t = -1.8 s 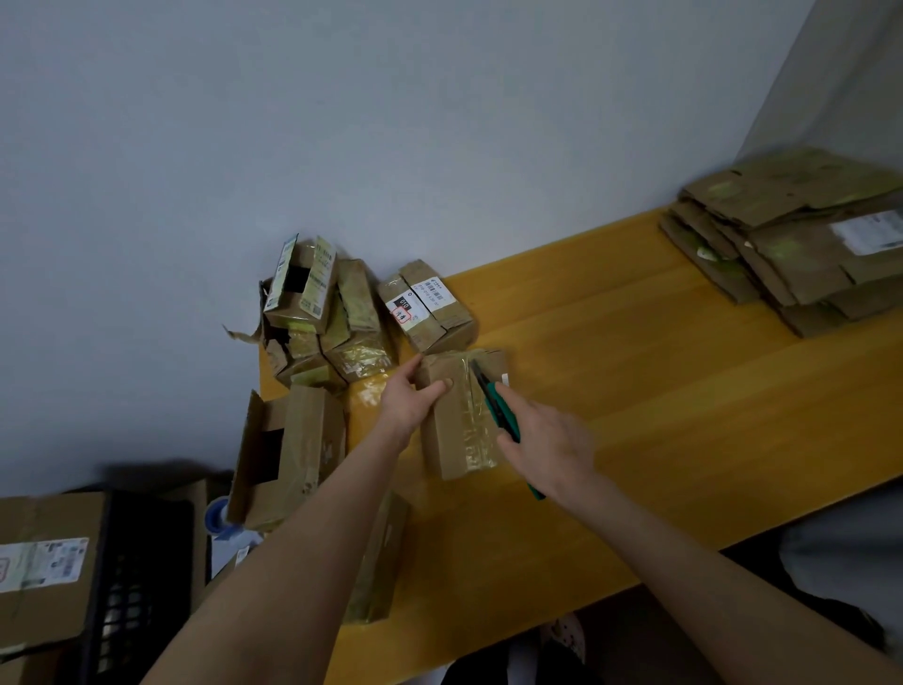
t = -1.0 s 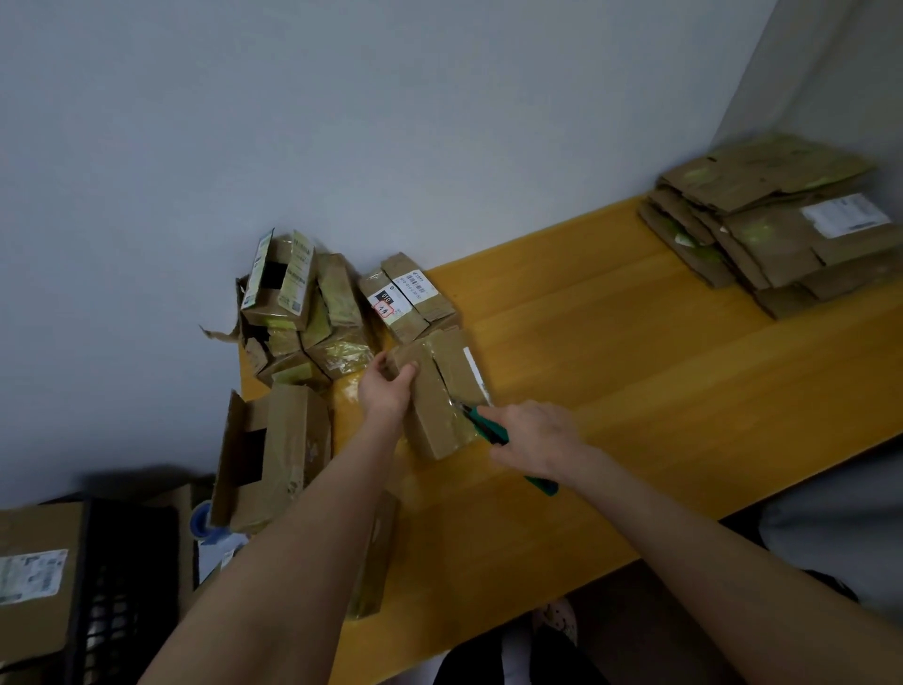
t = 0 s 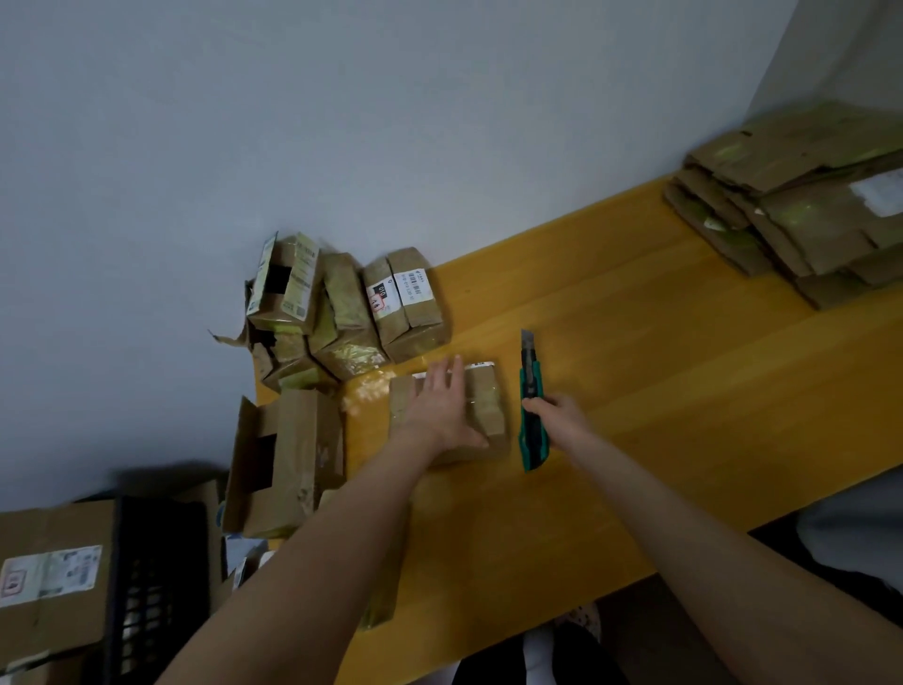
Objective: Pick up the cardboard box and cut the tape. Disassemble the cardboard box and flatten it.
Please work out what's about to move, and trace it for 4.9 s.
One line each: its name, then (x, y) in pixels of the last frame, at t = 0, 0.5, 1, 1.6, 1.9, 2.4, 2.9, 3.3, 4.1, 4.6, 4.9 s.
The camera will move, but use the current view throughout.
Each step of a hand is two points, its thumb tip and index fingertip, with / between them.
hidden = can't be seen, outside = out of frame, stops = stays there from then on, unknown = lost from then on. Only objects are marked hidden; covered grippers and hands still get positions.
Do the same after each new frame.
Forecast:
brown cardboard box with white shipping label: (449, 411) (452, 411) (451, 412) (457, 414) (456, 413) (477, 418) (474, 413) (468, 380) (491, 322) (481, 313) (481, 334)
green utility knife: (532, 403) (547, 428) (557, 444) (553, 421) (544, 403) (557, 404) stops
left hand: (485, 442)/(455, 349) (491, 452)/(470, 360) (493, 455)/(470, 361) (460, 457)/(454, 360) (481, 433)/(419, 377) (483, 423)/(425, 380) (474, 411)/(425, 378) (444, 370)/(435, 369) (439, 294)/(456, 303) (450, 284)/(449, 278) (452, 303)/(452, 310)
right hand: (523, 400)/(531, 401) (539, 423)/(537, 398) (552, 451)/(540, 417) (541, 418)/(552, 396) (554, 417)/(554, 387) (480, 419)/(510, 429) (486, 409)/(505, 422) (491, 369)/(504, 371) (513, 335)/(527, 325) (519, 319)/(528, 296) (515, 317)/(536, 330)

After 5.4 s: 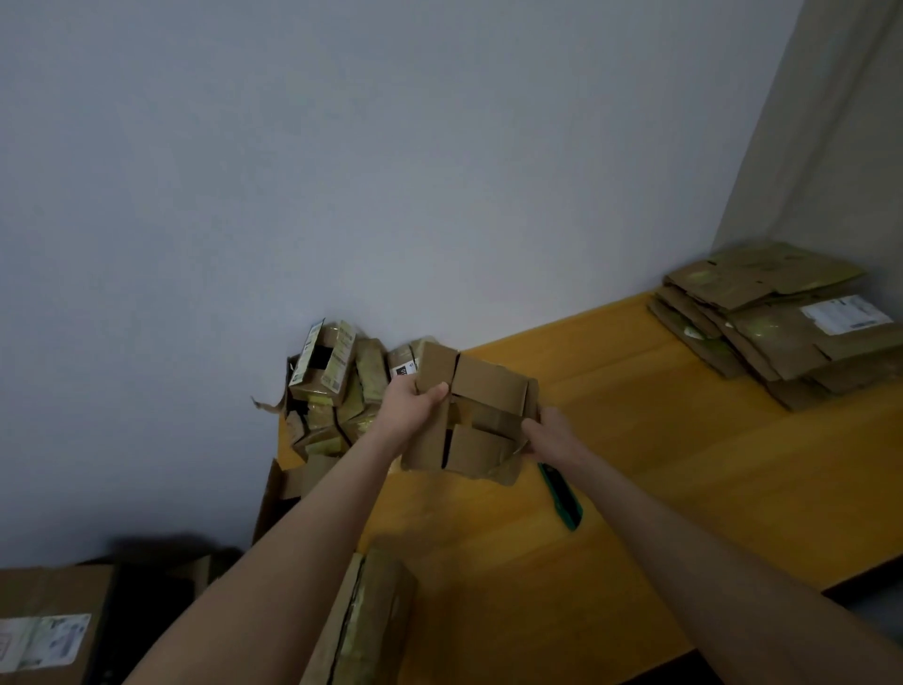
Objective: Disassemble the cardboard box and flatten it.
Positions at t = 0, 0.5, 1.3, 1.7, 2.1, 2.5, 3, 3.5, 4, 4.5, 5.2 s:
brown cardboard box with white shipping label: (473, 415) (485, 445) (483, 479) (488, 472) (487, 482) (488, 484) (483, 490) (487, 477) (504, 488) (490, 457) (500, 420)
green utility knife: (560, 493) (560, 493) (560, 493) (549, 466) (562, 451) (570, 478) (571, 477) (589, 453) (565, 484) stops
left hand: (444, 381)/(445, 384) (449, 426)/(453, 420) (467, 436)/(437, 420) (486, 447)/(475, 405) (491, 466)/(482, 423) (491, 469)/(479, 430) (488, 476)/(477, 437) (487, 463)/(472, 430) (488, 459)/(472, 429) (457, 404)/(455, 370) (462, 347)/(459, 374)
right hand: (521, 424)/(512, 426) (506, 421)/(537, 424) (524, 471)/(529, 474) (549, 472)/(568, 461) (559, 475)/(571, 477) (562, 495)/(569, 476) (557, 499)/(559, 473) (572, 481)/(578, 468) (546, 432)/(549, 460) (520, 423)/(519, 419) (495, 400)/(535, 335)

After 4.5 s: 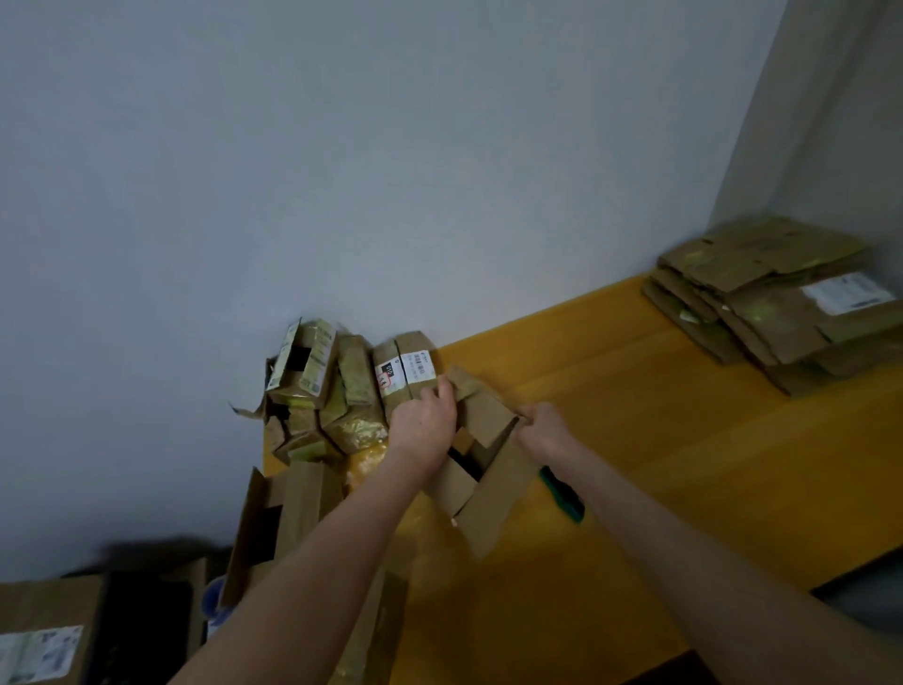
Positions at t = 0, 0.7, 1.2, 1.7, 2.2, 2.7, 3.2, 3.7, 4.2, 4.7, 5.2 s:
brown cardboard box with white shipping label: (477, 459) (485, 422) (456, 378) (463, 378) (434, 390) (468, 404) (480, 393) (473, 388) (457, 378) (483, 386) (453, 396)
left hand: (440, 404)/(438, 368) (441, 346)/(438, 377) (394, 340)/(335, 315) (385, 384)/(397, 371) (381, 361)/(395, 382) (426, 385)/(426, 352) (418, 395)/(446, 384) (408, 375)/(430, 382) (425, 408)/(386, 389) (373, 359)/(429, 392) (382, 403)/(362, 407)
right hand: (508, 423)/(507, 418) (480, 401)/(520, 329) (518, 342)/(516, 375) (541, 340)/(538, 349) (513, 362)/(490, 368) (501, 379)/(506, 352) (496, 373)/(519, 369) (556, 345)/(545, 357) (522, 349)/(509, 353) (579, 343)/(557, 341) (588, 364)/(568, 370)

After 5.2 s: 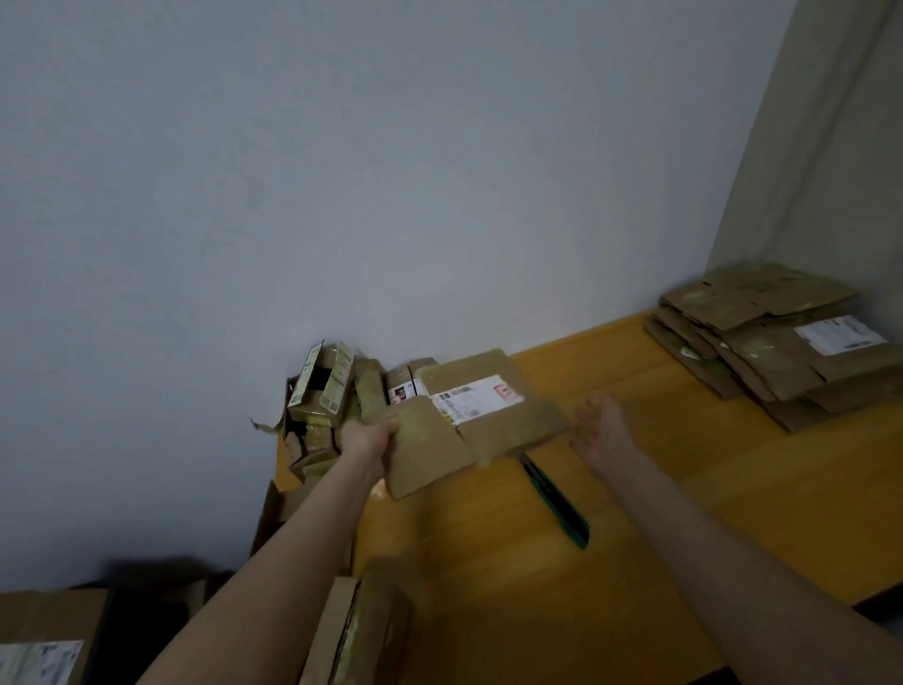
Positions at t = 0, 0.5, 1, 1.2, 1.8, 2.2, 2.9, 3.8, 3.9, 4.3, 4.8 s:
brown cardboard box with white shipping label: (466, 419) (506, 485) (520, 491) (512, 490) (498, 482) (499, 501) (550, 484) outside outside outside (749, 322)
left hand: (400, 423)/(379, 427) (440, 485)/(409, 461) (452, 526)/(437, 481) (489, 522)/(482, 481) (500, 532)/(484, 498) (483, 539)/(451, 488) (481, 499)/(453, 498) (735, 318)/(722, 316) (758, 316)/(728, 311) (761, 354)/(737, 314) (649, 380)/(628, 351)
right hand: (593, 393)/(574, 398) (551, 465)/(545, 458) (514, 523)/(514, 463) (502, 534)/(503, 483) (503, 524)/(506, 483) (533, 521)/(530, 478) (602, 470)/(610, 447) (831, 295)/(850, 264) (816, 306)/(833, 276) (788, 345)/(798, 312) (666, 362)/(662, 332)

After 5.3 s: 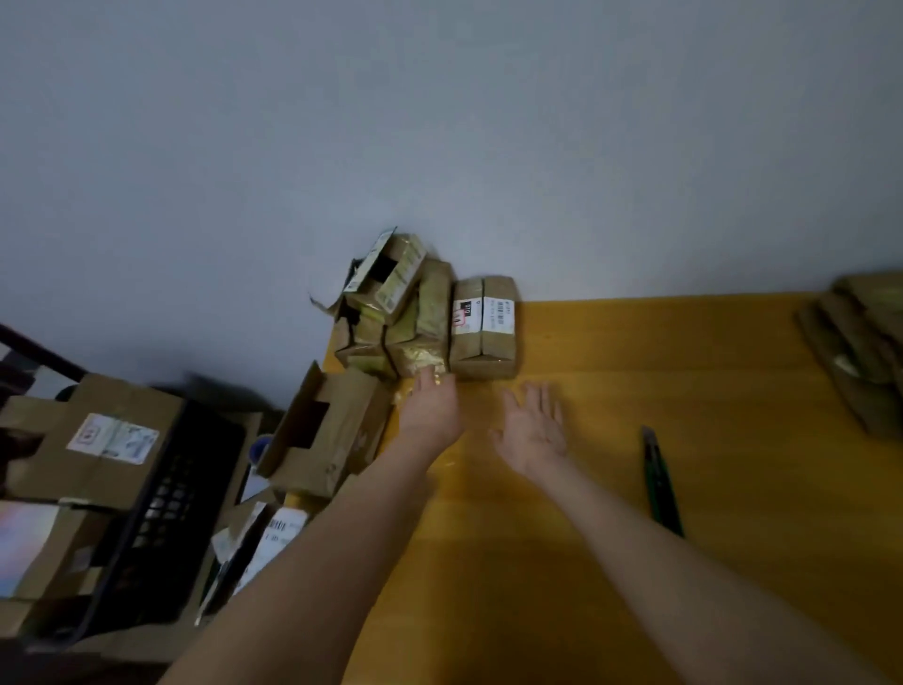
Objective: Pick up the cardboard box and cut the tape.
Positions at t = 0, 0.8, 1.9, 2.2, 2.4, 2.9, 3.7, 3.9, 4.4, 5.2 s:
green utility knife: (660, 484) (660, 484) (660, 484) (630, 477) (607, 479) (562, 490) (563, 465) (565, 471) (581, 492) (557, 437)
narrow cardboard box covered in yellowish tape: (313, 508) (409, 507) (562, 426) (540, 424) (525, 429) (490, 429) (491, 431) (491, 431) (491, 433) (476, 448)
left hand: (453, 412)/(448, 375) (426, 435)/(417, 437) (578, 461)/(559, 384) (543, 457)/(550, 381) (521, 466)/(534, 388) (480, 460)/(493, 387) (480, 465)/(497, 392) (481, 461)/(497, 392) (490, 459)/(493, 389) (457, 446)/(431, 390)
right hand: (492, 425)/(506, 383) (454, 451)/(452, 479) (612, 461)/(620, 450) (645, 504)/(653, 480) (617, 501)/(622, 490) (547, 479)/(561, 447) (559, 470)/(568, 438) (564, 479)/(561, 448) (561, 481)/(576, 451) (534, 429)/(550, 423)

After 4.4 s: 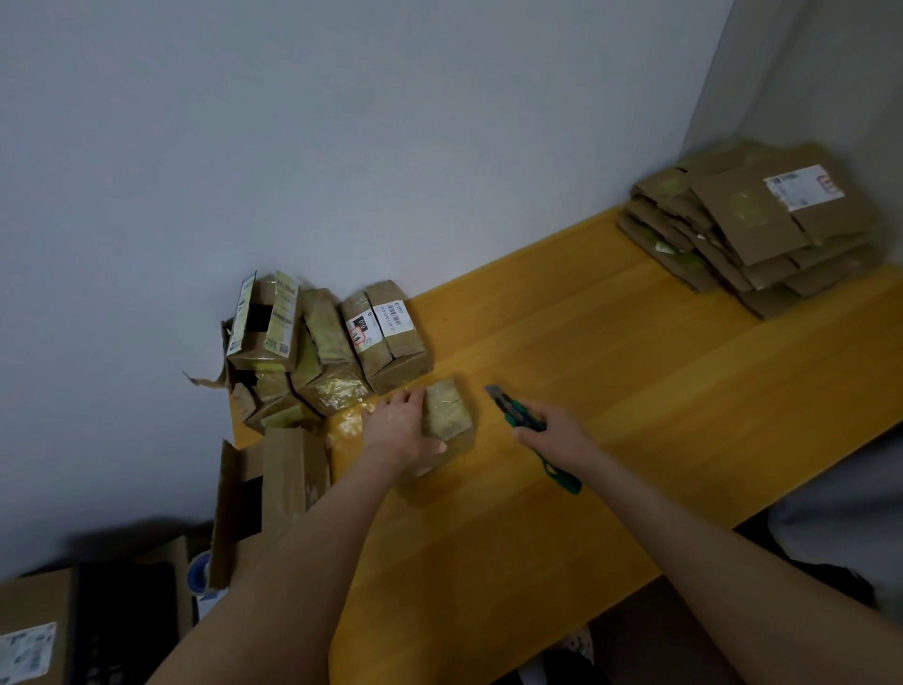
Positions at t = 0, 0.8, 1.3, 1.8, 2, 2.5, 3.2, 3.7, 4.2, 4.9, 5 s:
green utility knife: (531, 429) (491, 394) (516, 431) (508, 439) (509, 439) (517, 452) (455, 414) (477, 399) (503, 411) (493, 416) (490, 414)
narrow cardboard box covered in yellowish tape: (435, 419) (428, 438) (436, 436) (431, 435) (432, 435) (430, 435) (410, 436) (435, 420) (450, 419) (449, 412) (448, 412)
left hand: (444, 442)/(420, 380) (410, 446)/(362, 408) (439, 468)/(422, 392) (430, 462)/(422, 387) (430, 462)/(422, 387) (433, 462)/(422, 386) (398, 417)/(379, 405) (435, 406)/(404, 376) (445, 394)/(419, 360) (438, 382)/(416, 354) (436, 382)/(413, 356)
right hand: (511, 427)/(512, 398) (470, 396)/(481, 385) (500, 428)/(498, 405) (503, 441)/(495, 406) (504, 441)/(495, 406) (509, 453)/(494, 422) (441, 404)/(446, 393) (463, 386)/(464, 378) (491, 401)/(493, 386) (493, 423)/(489, 381) (490, 421)/(485, 379)

